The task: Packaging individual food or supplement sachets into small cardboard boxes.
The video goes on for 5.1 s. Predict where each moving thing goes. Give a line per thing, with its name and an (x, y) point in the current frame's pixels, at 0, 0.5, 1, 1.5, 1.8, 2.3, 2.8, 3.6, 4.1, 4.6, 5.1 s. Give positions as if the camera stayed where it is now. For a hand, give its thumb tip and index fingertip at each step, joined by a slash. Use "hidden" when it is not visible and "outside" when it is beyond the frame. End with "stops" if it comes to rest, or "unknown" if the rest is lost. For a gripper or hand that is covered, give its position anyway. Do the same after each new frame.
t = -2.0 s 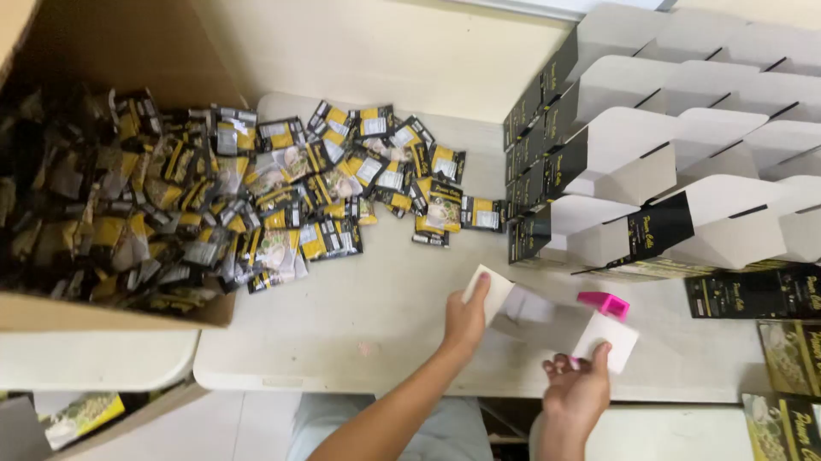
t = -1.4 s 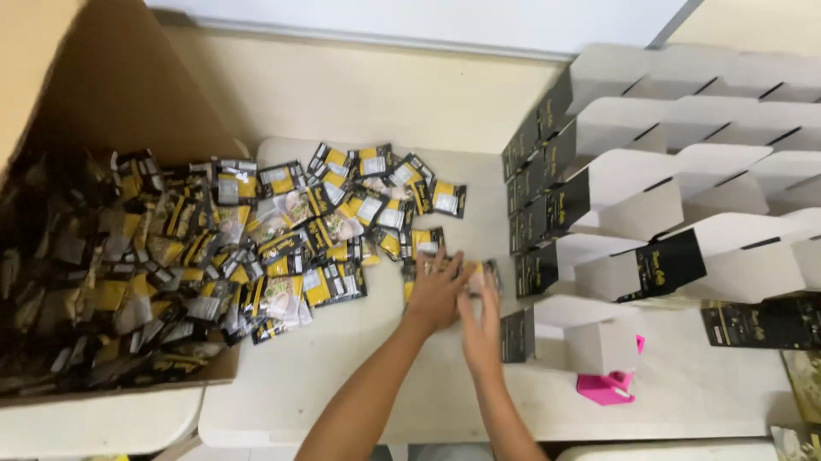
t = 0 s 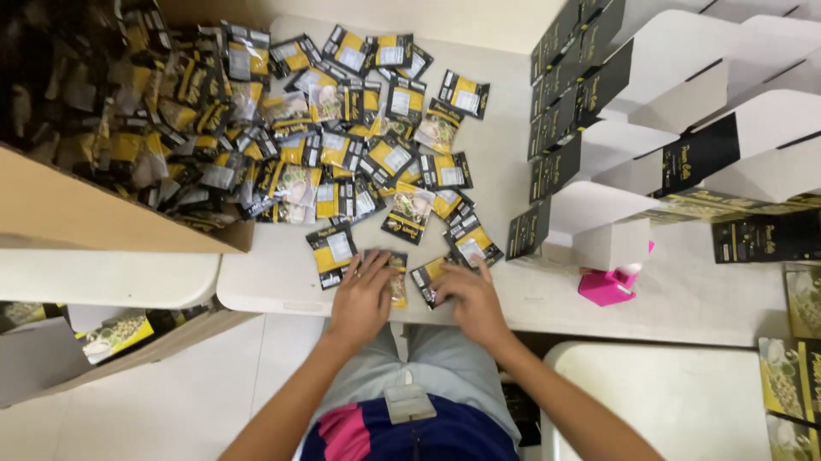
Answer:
stack of black and yellow sachets: (391, 279) (391, 266) (395, 277) (395, 299) (421, 263) (417, 278) (412, 278) (412, 278) (412, 278) (408, 274) (404, 271)
left hand: (385, 289)/(395, 273) (390, 255)/(368, 219) (360, 167)/(345, 125) (428, 233)/(443, 218) (419, 282)/(430, 245) (422, 296)/(414, 260) (417, 211)/(427, 187) (469, 201)/(463, 203) (470, 210)/(462, 192) (391, 278)/(396, 242) (380, 282)/(384, 245)
right hand: (459, 299)/(441, 298) (422, 234)/(439, 196) (399, 155)/(416, 121) (391, 339)/(395, 292) (475, 290)/(476, 250) (453, 225)/(464, 197) (479, 245)/(473, 224) (448, 251)/(482, 200) (472, 232)/(478, 204) (405, 290)/(427, 245) (410, 289)/(422, 243)

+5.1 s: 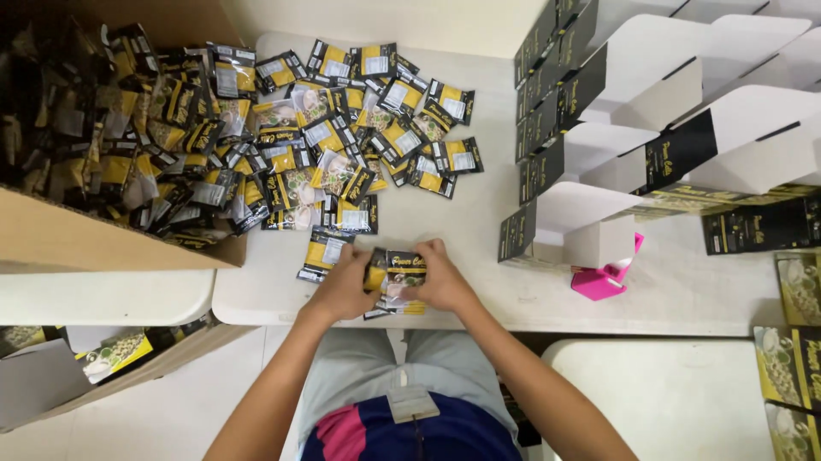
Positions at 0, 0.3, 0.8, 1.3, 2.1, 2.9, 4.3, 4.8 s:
small black and yellow carton with white flaps: (563, 238) (563, 238) (563, 238) (563, 238) (518, 247) (524, 222) stops
stack of black and yellow sachets: (396, 278) (398, 259) (396, 273) (603, 263) (518, 256) (525, 239) (515, 237) (515, 237)
left hand: (374, 290)/(376, 254) (382, 274)/(380, 242) (384, 291)/(392, 263) (552, 267)/(565, 251) (494, 250)/(498, 244) (504, 235)/(506, 229) (383, 296)/(381, 272) (378, 282)/(369, 249)
right hand: (404, 296)/(413, 250) (410, 275)/(413, 248) (419, 283)/(412, 256) (596, 276)/(609, 253) (543, 269)/(536, 260) (532, 260)/(535, 234) (315, 213)/(325, 185) (417, 302)/(438, 263)

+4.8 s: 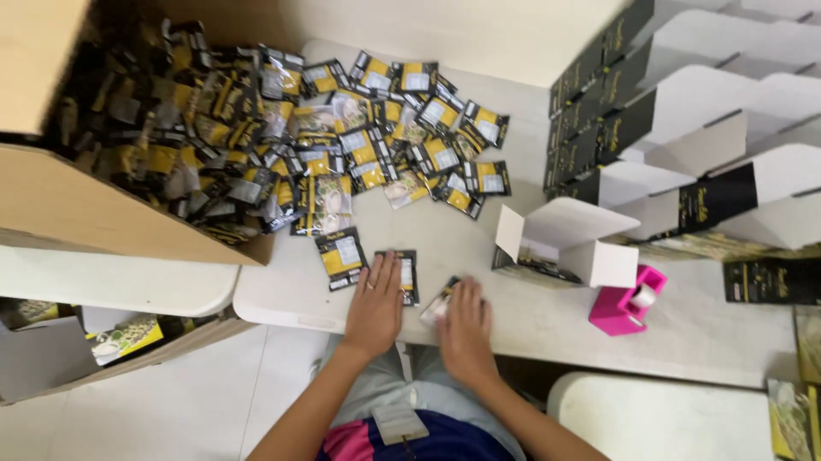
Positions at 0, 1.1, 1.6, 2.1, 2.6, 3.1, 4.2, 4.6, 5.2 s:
small black and yellow carton with white flaps: (554, 256) (554, 256) (554, 256) (554, 256) (554, 256) (554, 256) (562, 263) (555, 274) (549, 263)
stack of black and yellow sachets: (398, 278) (314, 273) (298, 291) (405, 283) (403, 279) (426, 277) (568, 269) (555, 281) (542, 261)
left hand: (401, 295)/(396, 261) (333, 296)/(296, 259) (299, 303)/(273, 267) (388, 286)/(391, 264) (390, 304)/(392, 256) (406, 287)/(410, 267) (532, 262)/(544, 250) (541, 286)/(525, 271) (351, 239)/(333, 220)
right hand: (436, 319)/(461, 283) (307, 232)/(310, 196) (324, 272)/(329, 231) (430, 268)/(436, 235) (401, 293)/(422, 252) (422, 289)/(439, 258) (570, 283)/(574, 256) (562, 302)/(558, 255) (515, 275)/(524, 246)

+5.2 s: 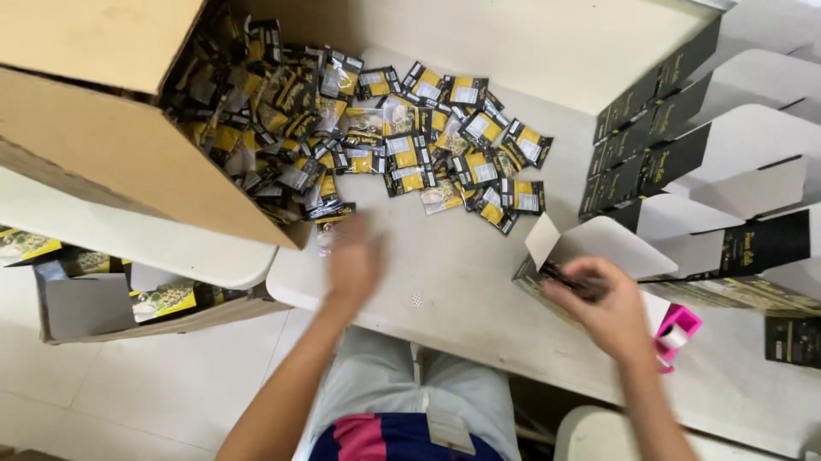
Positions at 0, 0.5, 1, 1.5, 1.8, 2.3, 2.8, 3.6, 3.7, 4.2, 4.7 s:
stack of black and yellow sachets: hidden (439, 263) (470, 327) (446, 277) (440, 282) (440, 282) (440, 282) (441, 287) (440, 286) (441, 274) (433, 291)
left hand: (384, 236)/(369, 216) (418, 307)/(387, 262) (448, 243)/(440, 232) (430, 285)/(428, 251) (423, 269)/(406, 239) (379, 251)/(363, 222) (402, 213)/(378, 177) (420, 288)/(432, 243) (418, 290)/(430, 241) (427, 277)/(427, 248) (411, 308)/(411, 260)
right hand: (541, 292)/(554, 264) (428, 287)/(443, 258) (478, 358)/(472, 327) (449, 309)/(442, 275) (447, 207)/(443, 190) (389, 225)/(399, 206) (482, 237)/(481, 226) (444, 297)/(474, 254) (443, 297)/(482, 246) (452, 276)/(462, 254) (437, 302)/(433, 268)

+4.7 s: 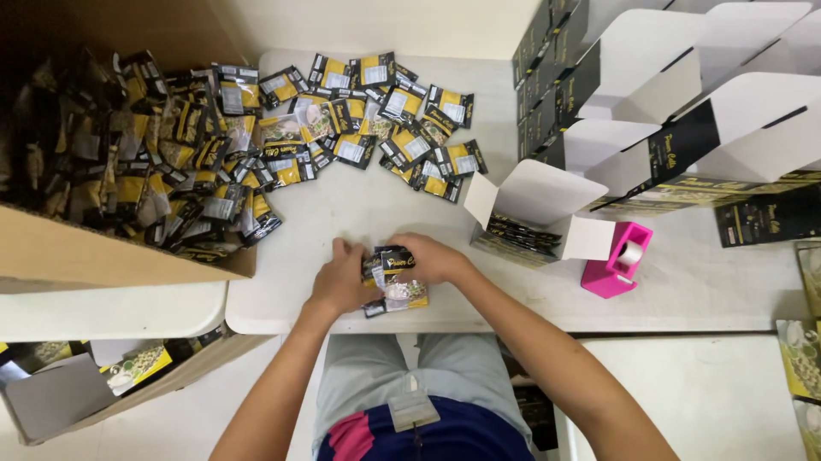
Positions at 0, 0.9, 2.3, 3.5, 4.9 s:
small black and yellow carton with white flaps: (526, 233) (526, 233) (515, 207) (516, 214) (521, 218)
stack of black and yellow sachets: (391, 275) (449, 264) hidden hidden hidden
small bunch of black and yellow sachets: hidden hidden (440, 180) (378, 257) (526, 215)
left hand: (378, 298)/(364, 251) (444, 273)/(454, 254) (427, 175)/(439, 161) (380, 284)/(381, 243) (512, 198)/(511, 200)
right hand: (401, 284)/(388, 252) (466, 268)/(460, 247) (533, 212)/(537, 206) (402, 267)/(406, 232) (551, 214)/(540, 190)

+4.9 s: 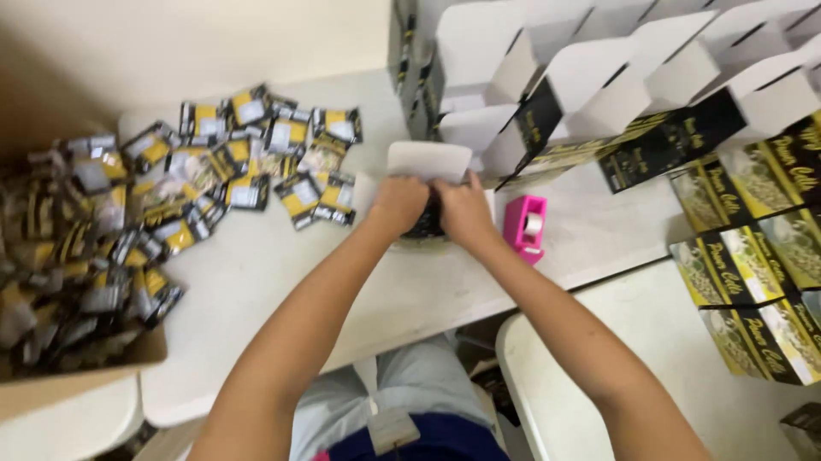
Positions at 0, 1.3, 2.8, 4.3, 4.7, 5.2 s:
small black and yellow carton with white flaps: (426, 215) (424, 231) (399, 235) (395, 252) stops
black and yellow sachet: (336, 199) (342, 202) (394, 233) hidden hidden hidden
black and yellow sachet: (299, 200) (300, 213) (268, 237) stops
left hand: (414, 199)/(415, 201) (309, 250)/(307, 218) (345, 230)/(336, 214) (385, 287)/(398, 257) (512, 291)/(546, 220) (510, 272)/(546, 217)
right hand: (450, 205)/(434, 186) (323, 244)/(322, 207) (443, 236)/(453, 219) (429, 283)/(419, 267) (541, 250)/(538, 248) (543, 263)/(541, 259)

